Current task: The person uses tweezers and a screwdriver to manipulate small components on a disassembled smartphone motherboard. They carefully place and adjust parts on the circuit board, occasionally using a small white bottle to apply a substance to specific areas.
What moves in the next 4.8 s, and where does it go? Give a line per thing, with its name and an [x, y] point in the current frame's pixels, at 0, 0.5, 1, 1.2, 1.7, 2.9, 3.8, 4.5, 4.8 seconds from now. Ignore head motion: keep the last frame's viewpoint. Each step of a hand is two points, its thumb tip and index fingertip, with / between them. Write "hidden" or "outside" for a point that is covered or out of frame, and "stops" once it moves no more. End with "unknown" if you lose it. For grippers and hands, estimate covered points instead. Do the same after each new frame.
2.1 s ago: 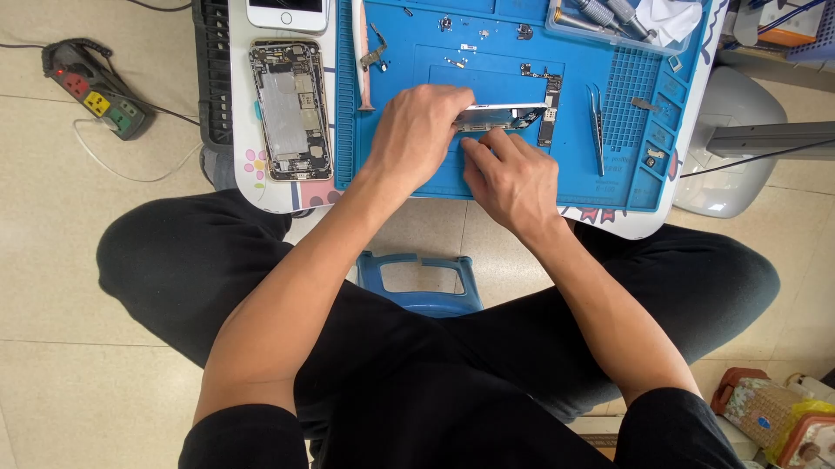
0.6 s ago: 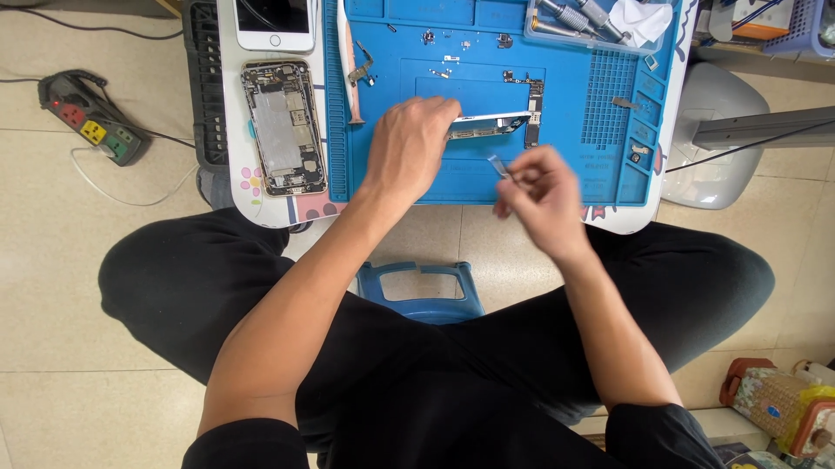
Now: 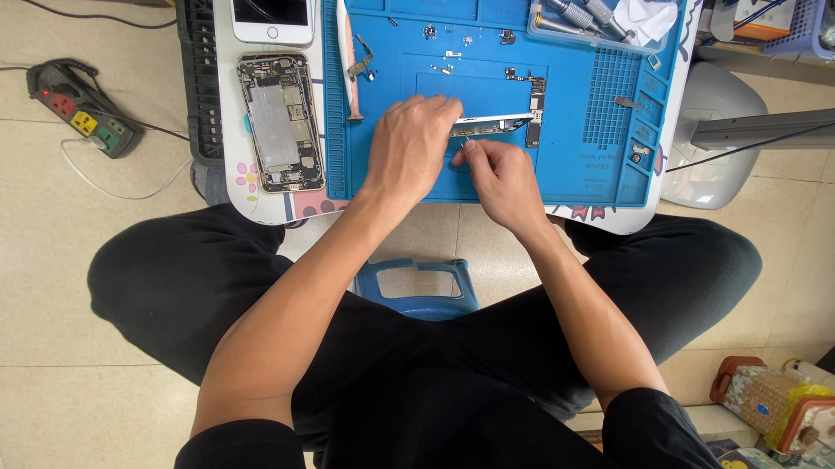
curved metal tweezers: [470, 145] [466, 142] hidden hidden hidden [694, 122] [662, 107] [643, 109] [641, 110]
left hand: [440, 128]/[449, 128] [441, 124]/[448, 131] [443, 127]/[453, 130] [443, 123]/[441, 135] [437, 125]/[440, 135] [445, 129]/[446, 121] [446, 124]/[448, 118] [443, 128]/[463, 103] [443, 129]/[462, 102]
right hand: [472, 145]/[455, 168] [467, 142]/[450, 166] [465, 142]/[451, 160] [462, 137]/[453, 162] [460, 139]/[452, 162] [704, 109]/[660, 105] [632, 90]/[637, 97] [621, 96]/[620, 97] [618, 95]/[617, 95]

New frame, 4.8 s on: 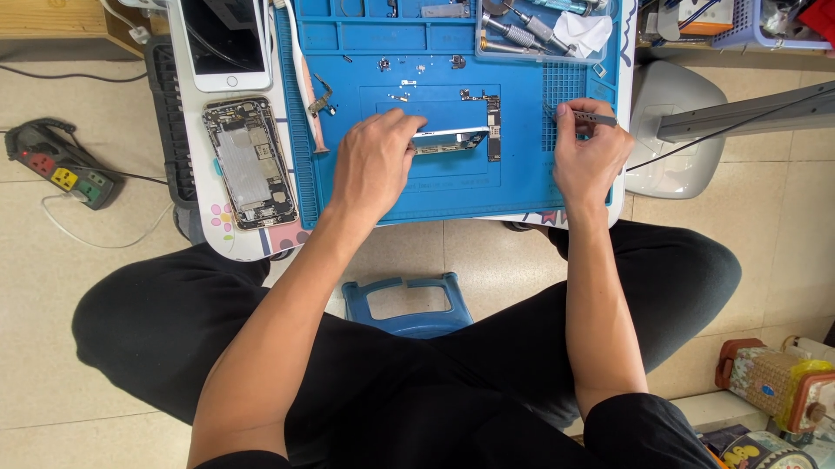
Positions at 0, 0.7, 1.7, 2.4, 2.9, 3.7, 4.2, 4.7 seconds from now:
curved metal tweezers: [588, 117] [561, 107] [476, 87] [479, 93] [470, 130] [470, 131] [510, 132] [459, 164]
right hand: [566, 105]/[566, 105] [529, 98]/[527, 102] [447, 91]/[446, 97] [456, 97]/[453, 90] [445, 120]/[432, 126] [444, 125]/[430, 127] [464, 128]/[460, 126] [445, 162]/[440, 155]

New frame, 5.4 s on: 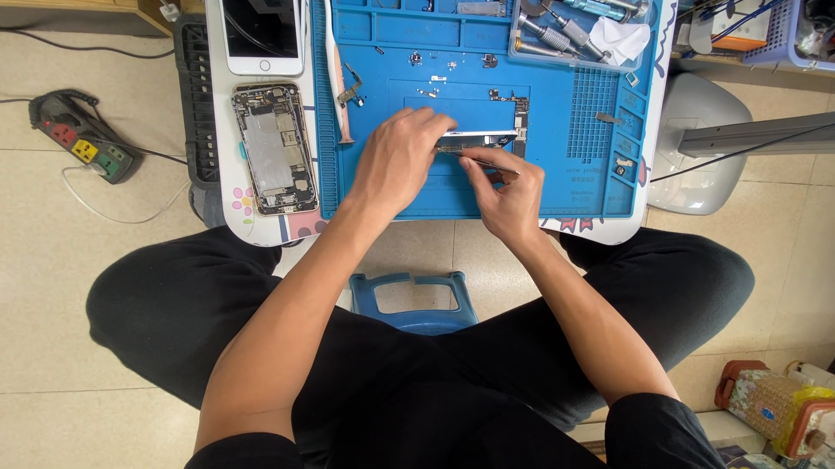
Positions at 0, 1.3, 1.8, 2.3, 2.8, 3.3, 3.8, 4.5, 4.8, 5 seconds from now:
curved metal tweezers: [479, 160] [472, 169] [480, 168] [477, 169] [477, 170] [478, 169] [478, 171] [617, 124] [578, 151] [564, 158]
right hand: [467, 158]/[462, 151] [459, 160]/[448, 155] [466, 161]/[458, 156] [464, 159]/[453, 156] [462, 161]/[451, 157] [463, 159]/[453, 158] [462, 160]/[453, 157] [600, 118]/[610, 97] [578, 151]/[571, 134] [562, 169]/[554, 160]

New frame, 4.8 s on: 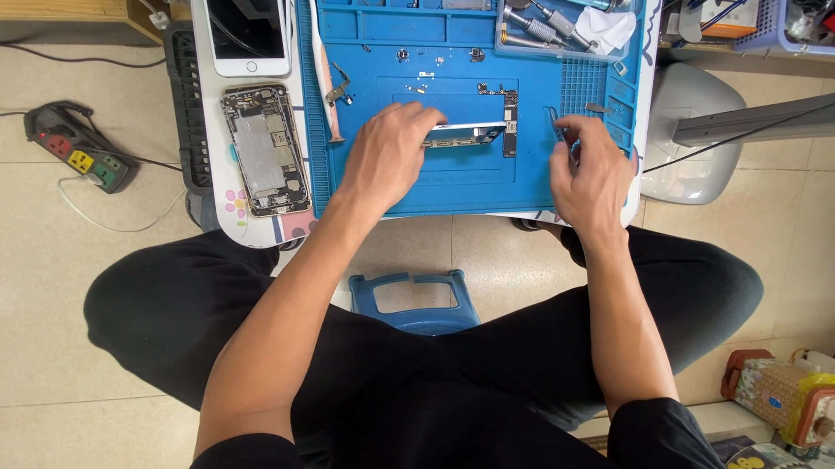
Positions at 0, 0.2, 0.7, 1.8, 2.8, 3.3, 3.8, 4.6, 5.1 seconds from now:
white phone screen assembly with metal backplate: [457, 134] [458, 132] [459, 135] [457, 134] [439, 134] stops
curved metal tweezers: [566, 141] [555, 149] [542, 151] stops
silver precision screwdriver: [564, 26] [564, 26] [564, 26] outside [457, 117] stops
left hand: [416, 144]/[436, 122] [414, 147]/[436, 125] [415, 147]/[436, 126] [408, 135]/[439, 117] [408, 139]/[429, 127] [408, 137]/[419, 136] stops
right hand: [567, 141]/[559, 125] [553, 161]/[544, 152] [579, 122]/[575, 116] outside [452, 115]/[455, 120] stops

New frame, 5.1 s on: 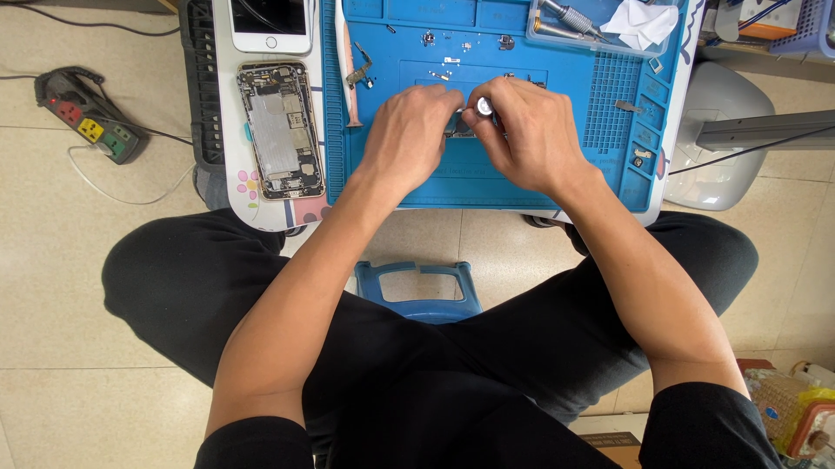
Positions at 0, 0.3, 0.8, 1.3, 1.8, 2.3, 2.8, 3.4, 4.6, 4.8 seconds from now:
silver precision screwdriver: [481, 107] [482, 108] [472, 111] [472, 101] hidden hidden hidden hidden [621, 125] [487, 177]
left hand: [426, 124]/[441, 125] [428, 123]/[442, 124] [429, 122]/[441, 125] [428, 125]/[438, 122] [428, 129]/[437, 121] [433, 129]/[439, 122] [426, 126]/[454, 110] [433, 130]/[438, 122] [422, 137]/[460, 108] [412, 138]/[456, 109]
right hand: [474, 108]/[479, 111] [475, 109]/[479, 111] [466, 108]/[466, 105] [460, 97]/[459, 88] [450, 101]/[461, 102] [444, 96]/[448, 85] [466, 93]/[445, 76] [449, 95]/[437, 84] [598, 120]/[578, 122] [469, 171]/[465, 152]

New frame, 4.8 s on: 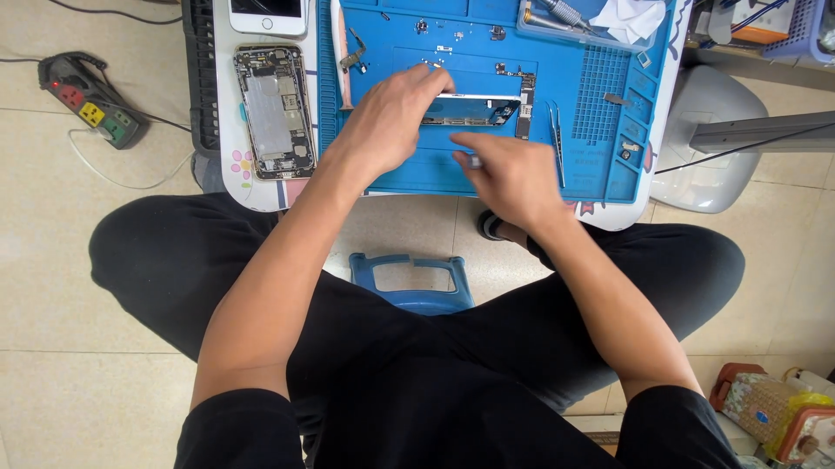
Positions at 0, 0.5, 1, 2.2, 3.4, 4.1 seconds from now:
white phone screen assembly with metal backplate: [465, 109] [467, 105] [460, 98] [454, 92] [466, 111] [469, 107]
silver precision screwdriver: [475, 162] [448, 144] [447, 133] [449, 144] stops
left hand: [403, 122]/[446, 94] [412, 116]/[446, 87] [413, 95]/[432, 68] [412, 77]/[434, 54] [435, 91]/[461, 72] [435, 86]/[460, 69]
right hand: [457, 155]/[454, 137] [450, 137]/[439, 122] [443, 126]/[435, 119] [439, 117]/[429, 123] [439, 140]/[437, 140] [445, 128]/[438, 137]

